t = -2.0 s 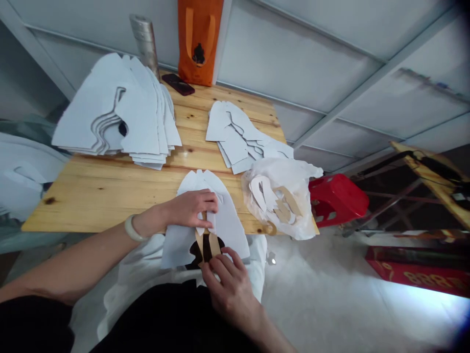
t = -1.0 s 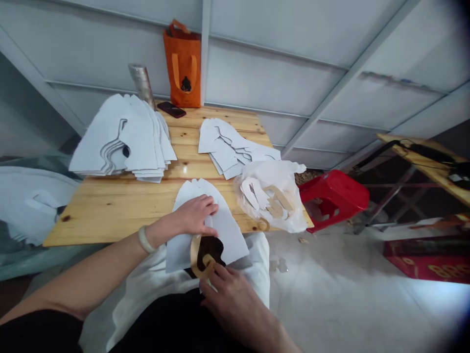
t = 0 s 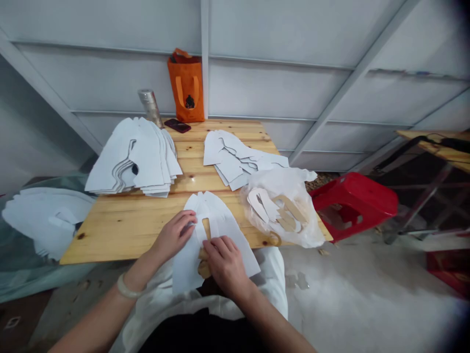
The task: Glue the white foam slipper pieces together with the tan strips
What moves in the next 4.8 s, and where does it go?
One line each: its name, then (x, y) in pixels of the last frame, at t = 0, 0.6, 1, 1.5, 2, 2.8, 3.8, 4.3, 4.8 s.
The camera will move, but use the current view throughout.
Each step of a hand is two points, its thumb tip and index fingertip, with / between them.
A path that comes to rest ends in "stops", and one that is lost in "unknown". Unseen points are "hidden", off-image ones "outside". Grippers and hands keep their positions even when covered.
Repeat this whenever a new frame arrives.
white foam slipper piece: (214, 230) (214, 230) (214, 230) (214, 230) (214, 230) (214, 230) (214, 230) (207, 242) (139, 175)
white U-shaped adhesive strip: (204, 218) (203, 216) (203, 217) (204, 217) (204, 218) (206, 218) (206, 216) (205, 216) (144, 149)
tan backing strip: (203, 264) (209, 241) (206, 260) (208, 255) (204, 263) (209, 282) hidden hidden hidden
left hand: (192, 225)/(196, 224) (192, 224)/(198, 222) (192, 224)/(198, 225) (192, 225)/(199, 225) (192, 226)/(199, 225) (198, 248)/(204, 244) (195, 249)/(206, 248) (193, 227)/(194, 212) (110, 142)/(111, 135)
right hand: (211, 251)/(203, 247) (216, 237)/(205, 232) (208, 251)/(202, 250) (210, 245)/(204, 244) (207, 253)/(204, 257) (213, 262)/(202, 259) (214, 295)/(211, 296) (205, 260)/(208, 234) (230, 217)/(226, 219)

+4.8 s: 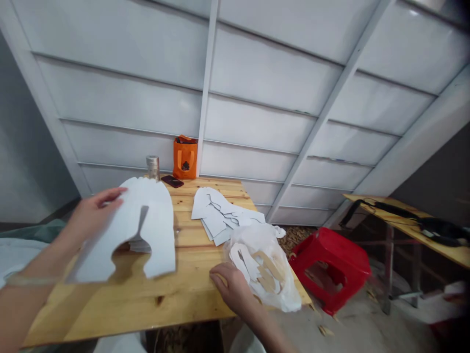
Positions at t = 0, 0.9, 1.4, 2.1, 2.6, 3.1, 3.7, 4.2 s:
white foam slipper piece: (134, 227) (123, 214) stops
white U-shaped adhesive strip: (144, 204) (134, 198) stops
white foam slipper piece: (211, 210) (211, 207) (210, 200) (186, 261) (186, 311) (197, 310) stops
left hand: (120, 200)/(122, 193) (183, 268)/(187, 276) (186, 254)/(189, 252) (169, 257)/(168, 247) (162, 306)/(165, 290) (182, 314)/(187, 303) (189, 317)/(193, 313) (197, 311)/(202, 308)
right hand: (213, 274)/(208, 276) (227, 206)/(231, 203) (216, 179)/(217, 180) (235, 266)/(226, 251) (228, 330)/(219, 308) (252, 314)/(246, 322) (239, 268)/(240, 266) (251, 260)/(249, 259)

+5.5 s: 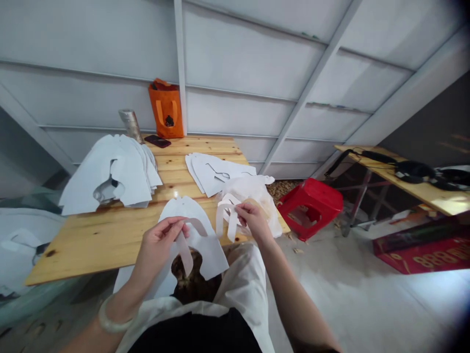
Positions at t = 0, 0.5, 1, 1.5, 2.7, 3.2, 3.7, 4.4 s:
white U-shaped adhesive strip: (188, 235) (184, 252) (187, 260) (192, 261) (200, 257) (197, 260) (189, 254) (200, 255)
tan backing strip: hidden hidden hidden hidden hidden (203, 250) (191, 258) (207, 269)
left hand: (184, 222)/(185, 221) (186, 234)/(185, 234) (193, 241)/(191, 237) (189, 253)/(196, 244) (196, 263)/(204, 256) (197, 260)/(197, 262) (186, 250)/(185, 256) (189, 262)/(190, 270)
right hand: (233, 207)/(232, 212) (244, 204)/(239, 206) (201, 250)/(199, 261) (204, 250)/(201, 259) (204, 256)/(205, 268) (200, 262)/(202, 275) (205, 260)/(204, 274) (212, 256)/(212, 263)

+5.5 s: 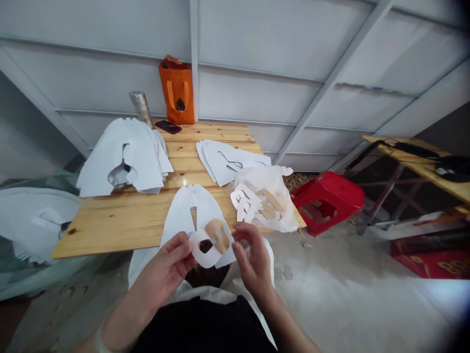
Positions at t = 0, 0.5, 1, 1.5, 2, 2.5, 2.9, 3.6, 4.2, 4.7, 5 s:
white U-shaped adhesive strip: (206, 247) (203, 247) (204, 238) (198, 215) (194, 208) (194, 211) stops
left hand: (193, 242)/(185, 250) (193, 249)/(193, 248) (200, 246)/(197, 218) (191, 215)/(182, 213) (189, 208)/(191, 204) (187, 213)/(190, 208) (187, 213)/(190, 207) (187, 213)/(191, 209) (194, 204)/(199, 207) stops
right hand: (230, 245)/(233, 236) (227, 250)/(219, 250) (213, 246)/(217, 249) (210, 216)/(217, 213) (205, 210)/(201, 208) (204, 210)/(197, 208) (203, 212)/(197, 209) (203, 212)/(196, 209) (203, 212)/(196, 209) (209, 219)/(197, 210) (208, 222)/(195, 215)

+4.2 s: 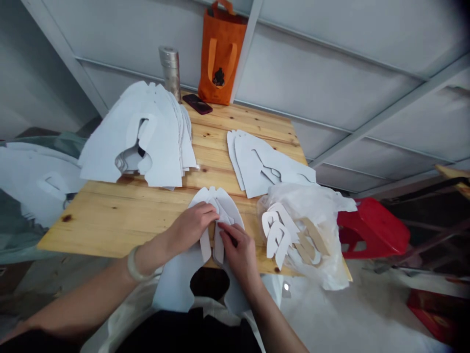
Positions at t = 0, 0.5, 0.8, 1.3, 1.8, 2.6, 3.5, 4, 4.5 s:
white U-shaped adhesive strip: (212, 231) (212, 232) (212, 231) (212, 235) (210, 236) (209, 242) (212, 244) stops
tan backing strip: hidden hidden hidden hidden hidden hidden (211, 259) (211, 273) (218, 274)
left hand: (214, 218)/(219, 222) (213, 217)/(219, 223) (213, 219)/(219, 226) (215, 227)/(221, 234) (212, 226)/(217, 236) (219, 238)/(217, 236) (220, 233)/(218, 236) (221, 241)/(215, 237) (221, 249)/(216, 235)
right hand: (223, 231)/(215, 224) (231, 247)/(219, 232) (228, 250)/(214, 238) (224, 251)/(213, 239) (215, 251)/(206, 247) (214, 267)/(206, 258) (216, 276)/(206, 264) (221, 300)/(207, 283) (226, 303)/(210, 290)

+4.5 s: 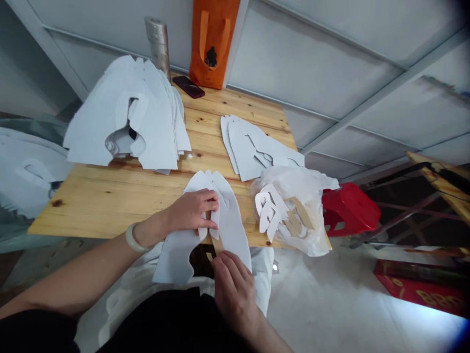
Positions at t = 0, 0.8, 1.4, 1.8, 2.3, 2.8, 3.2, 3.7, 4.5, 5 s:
white U-shaped adhesive strip: (210, 222) (212, 219) (212, 222) (212, 221) (211, 220) (211, 220) (215, 212) (211, 220) (207, 207) (207, 205)
left hand: (218, 227)/(213, 215) (216, 208)/(214, 216) (215, 209)/(214, 214) (215, 210)/(215, 215) (215, 210)/(214, 215) (216, 212)/(214, 216) (215, 212)/(213, 216) (215, 211)/(213, 216) (198, 203)/(209, 205) (194, 216)/(202, 214)
right hand: (224, 271)/(210, 261) (227, 277)/(214, 271) (225, 246)/(220, 243) (222, 246)/(216, 241) (220, 242)/(213, 238) (224, 229)/(215, 230) (224, 219)/(219, 220) (219, 240)/(207, 237) (218, 242)/(210, 234) (211, 224)/(199, 223)

